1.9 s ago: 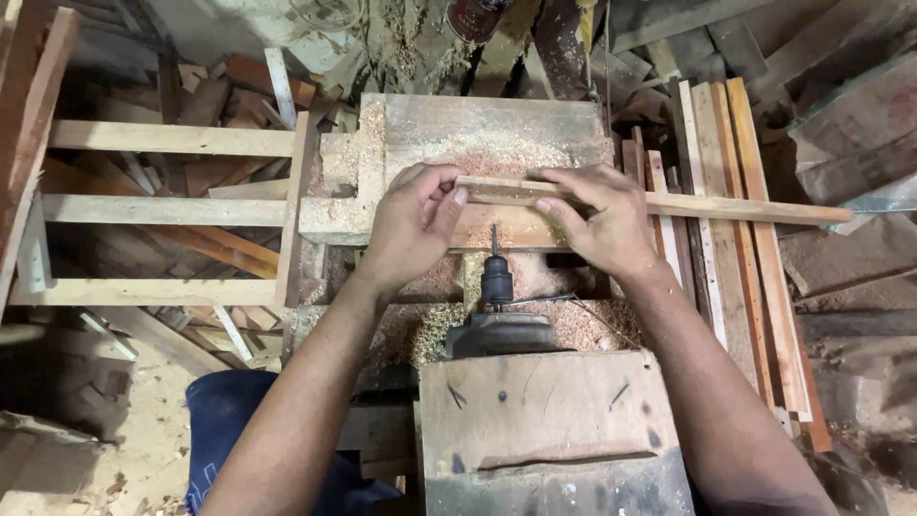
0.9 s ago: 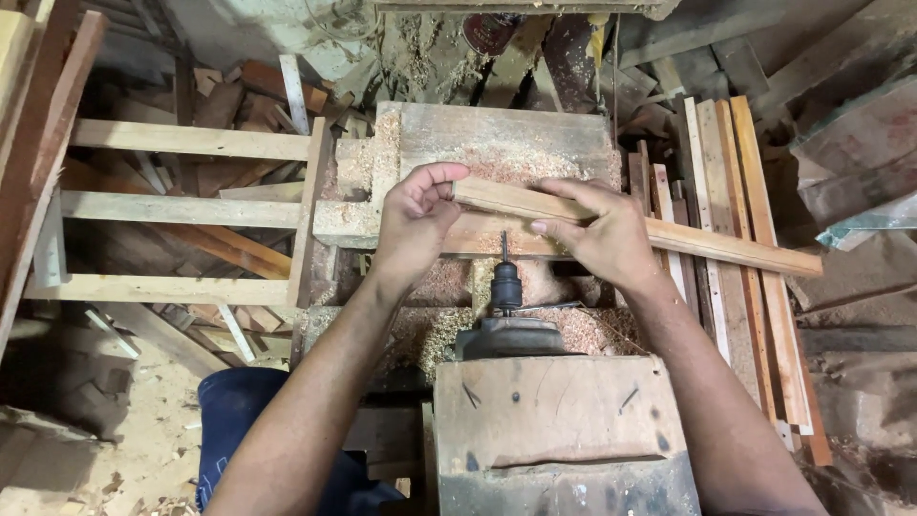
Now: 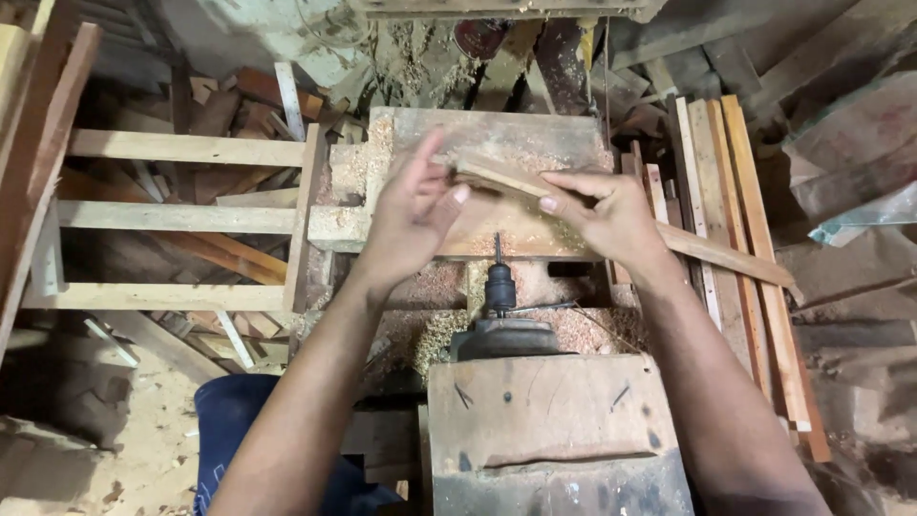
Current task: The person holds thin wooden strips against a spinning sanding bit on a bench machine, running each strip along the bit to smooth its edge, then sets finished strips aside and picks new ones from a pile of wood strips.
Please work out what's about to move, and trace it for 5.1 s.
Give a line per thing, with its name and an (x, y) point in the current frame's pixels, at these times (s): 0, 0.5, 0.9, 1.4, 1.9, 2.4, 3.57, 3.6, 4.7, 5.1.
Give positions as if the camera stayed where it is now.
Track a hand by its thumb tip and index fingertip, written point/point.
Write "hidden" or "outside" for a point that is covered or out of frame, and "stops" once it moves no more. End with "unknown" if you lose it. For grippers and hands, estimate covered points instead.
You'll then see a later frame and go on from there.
long light wooden strip: (619, 218) (622, 217) (628, 219) (608, 223) (624, 234) (630, 203) (705, 98) (698, 89) (634, 224) (665, 218)
thin dark wood sliver: hidden (505, 188) (585, 146) (677, 100) (605, 296) stops
left hand: (463, 195)/(442, 126) (472, 200)/(467, 198) (462, 197)/(461, 192) (416, 201)/(427, 172) (429, 210)/(438, 181) (443, 221)/(446, 194) (456, 220)/(458, 191) (457, 219)/(459, 193) (455, 228)/(449, 208) (474, 235)/(482, 210)
right hand: (543, 216)/(546, 186) (530, 205)/(534, 198) (590, 162)/(581, 166) (687, 136)/(676, 152) (565, 239)/(568, 185) (568, 206)/(581, 190) (630, 136)/(659, 105) (622, 136)/(655, 97) (547, 235)/(546, 207) (529, 238)/(539, 208)

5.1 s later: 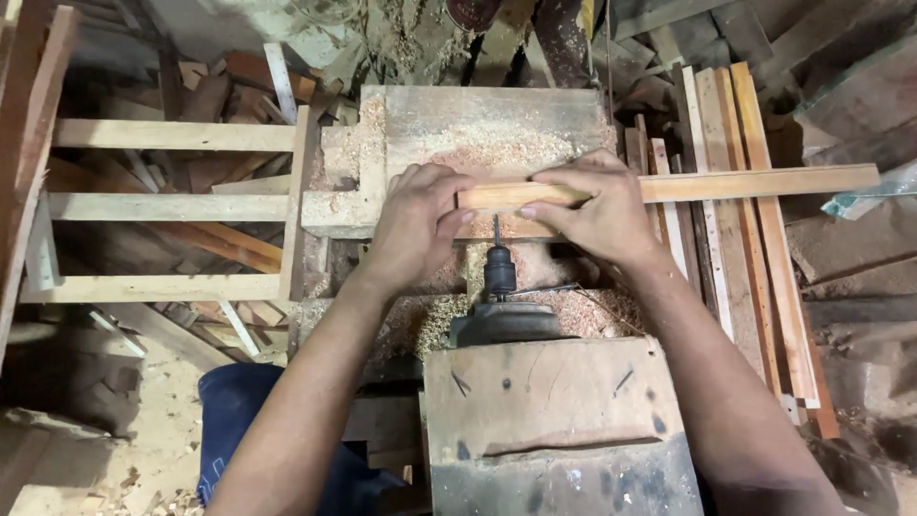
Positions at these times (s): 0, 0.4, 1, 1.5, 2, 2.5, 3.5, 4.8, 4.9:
long light wooden strip: (666, 188) (680, 191) (681, 193) (682, 202) (665, 193) (661, 198) (646, 198) (609, 193) (599, 193)
left hand: (468, 214)/(475, 188) (477, 214)/(481, 189) (479, 211)/(482, 190) (479, 216)/(485, 198) (466, 219)/(470, 190) (462, 221)/(464, 194) (442, 219)/(444, 190) (447, 211)/(449, 184) (434, 212)/(436, 188)
right hand: (525, 215)/(534, 183) (538, 214)/(550, 184) (541, 213)/(553, 184) (542, 218)/(553, 193) (528, 214)/(536, 182) (527, 215)/(534, 188) (549, 214)/(559, 186) (549, 213)/(560, 180) (555, 214)/(564, 178)

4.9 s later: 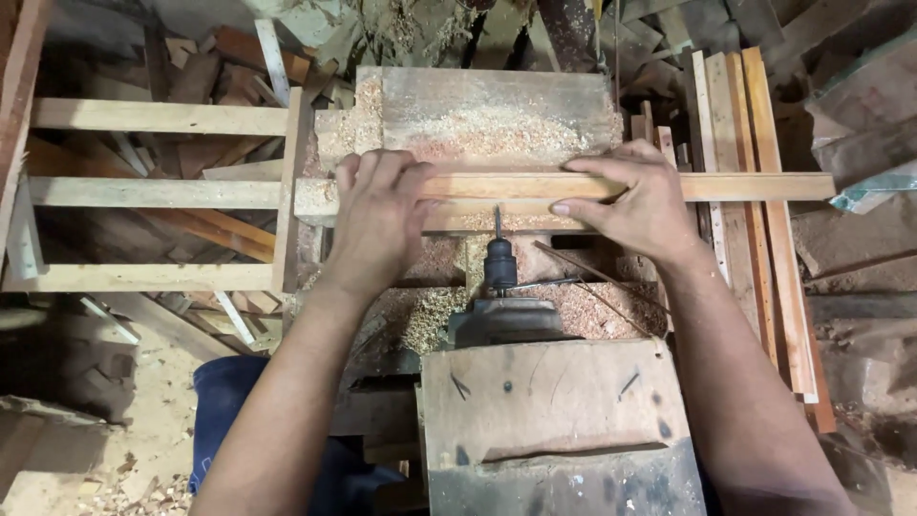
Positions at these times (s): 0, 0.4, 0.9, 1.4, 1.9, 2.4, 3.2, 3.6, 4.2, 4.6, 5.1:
long light wooden strip: (605, 186) (572, 187) (540, 189) (538, 191) (538, 198) (516, 188) (513, 194) (490, 189) (487, 195) (465, 188) (463, 193)
left hand: (432, 204)/(434, 179) (434, 208)/(431, 179) (468, 205)/(461, 177) (470, 205)/(459, 181) (471, 210)/(461, 189) (463, 209)/(452, 177) (463, 213)/(449, 187) (457, 213)/(448, 179) stops

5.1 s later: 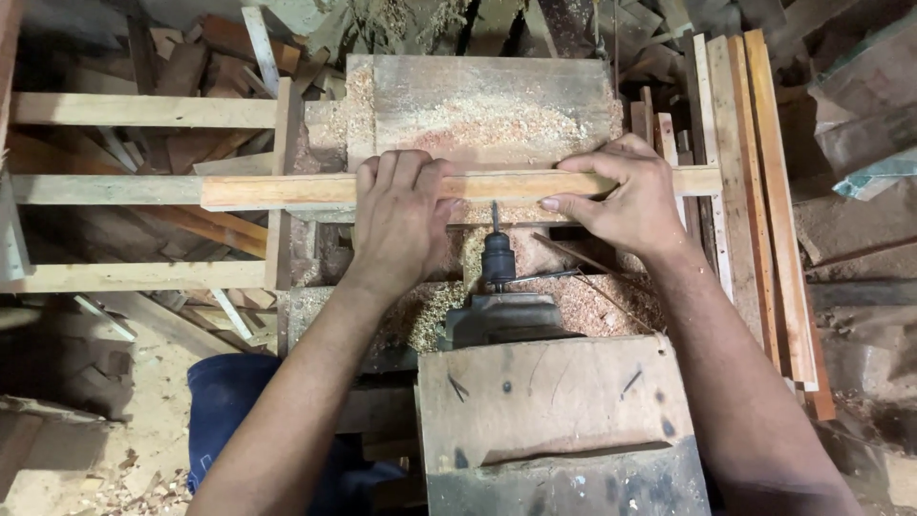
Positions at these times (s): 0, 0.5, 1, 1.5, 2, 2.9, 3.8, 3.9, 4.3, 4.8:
long light wooden strip: (460, 186) (443, 173) (436, 186) (433, 184) (408, 183) (376, 172) (281, 183) (279, 186) (272, 189) (274, 197)
left hand: (452, 204)/(444, 175) (442, 193)/(428, 168) (451, 205)/(442, 173) (445, 205)/(440, 180) (453, 203)/(442, 172) (428, 188)/(414, 163) (463, 196)/(456, 167) (460, 198)/(453, 169) (461, 198)/(452, 172) (458, 208)/(450, 179)
right hand: (547, 204)/(561, 170) (549, 195)/(563, 160) (549, 202)/(563, 169) (551, 201)/(560, 169) (547, 200)/(558, 167) (569, 191)/(577, 157) (538, 201)/(544, 165) (538, 201)/(543, 165) (536, 204)/(541, 169) (538, 210)/(544, 176)

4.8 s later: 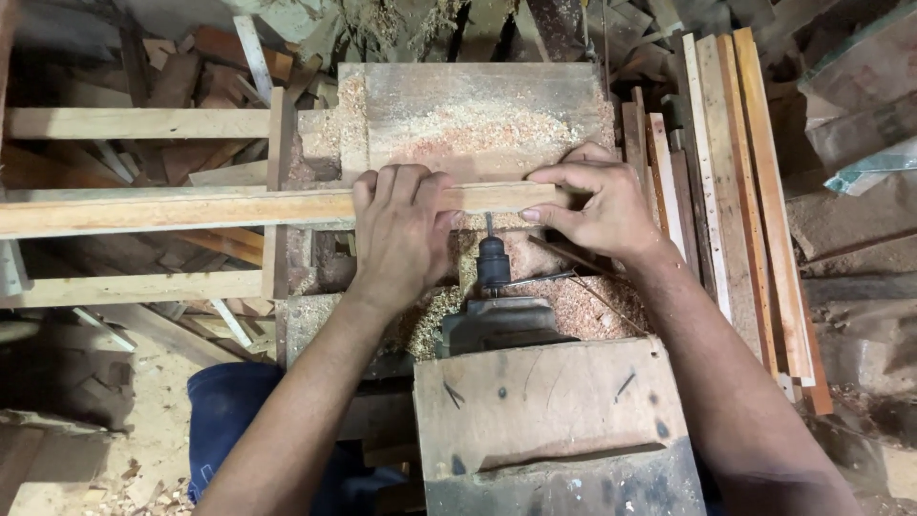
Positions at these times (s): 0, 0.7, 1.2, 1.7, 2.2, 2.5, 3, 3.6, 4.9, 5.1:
long light wooden strip: (269, 209) (253, 198) (250, 208) (229, 197) (230, 204) (233, 210) (307, 180) (431, 158) (782, 194) (782, 194)
left hand: (452, 215)/(444, 187) (450, 208)/(441, 177) (449, 214)/(441, 187) (452, 210)/(442, 174) (448, 211)/(442, 182) (451, 216)/(443, 186) (378, 201)/(382, 167) (440, 205)/(388, 216) (784, 310)/(762, 285) (784, 267)/(743, 227)
right hand: (532, 215)/(536, 182) (518, 208)/(520, 174) (523, 212)/(525, 183) (508, 206)/(506, 173) (510, 209)/(506, 177) (512, 212)/(507, 182) (574, 197)/(575, 158) (647, 255)/(655, 213) (784, 331)/(807, 319) (771, 293)/(807, 264)

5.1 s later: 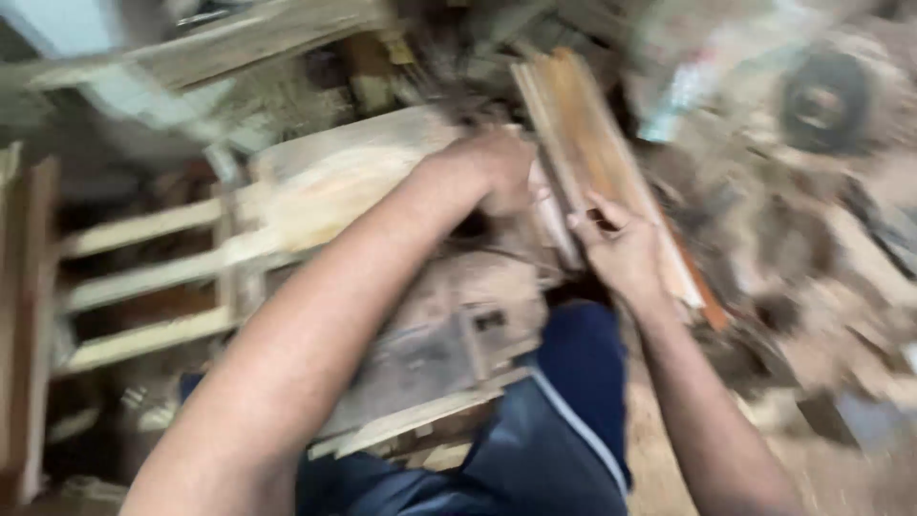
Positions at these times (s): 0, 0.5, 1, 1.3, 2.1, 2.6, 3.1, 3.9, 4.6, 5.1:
pale pinkish wooden strip: hidden hidden outside outside outside outside outside (15, 341) outside outside
left hand: (544, 193)/(523, 176) (124, 308)/(120, 324) (11, 416)/outside (17, 443)/outside outside outside outside (103, 448)/(93, 458) outside outside
right hand: (570, 219)/(588, 190) (220, 233)/(214, 203) (36, 349)/(21, 335) outside/(1, 354) outside outside outside (54, 343)/(92, 328) outside outside

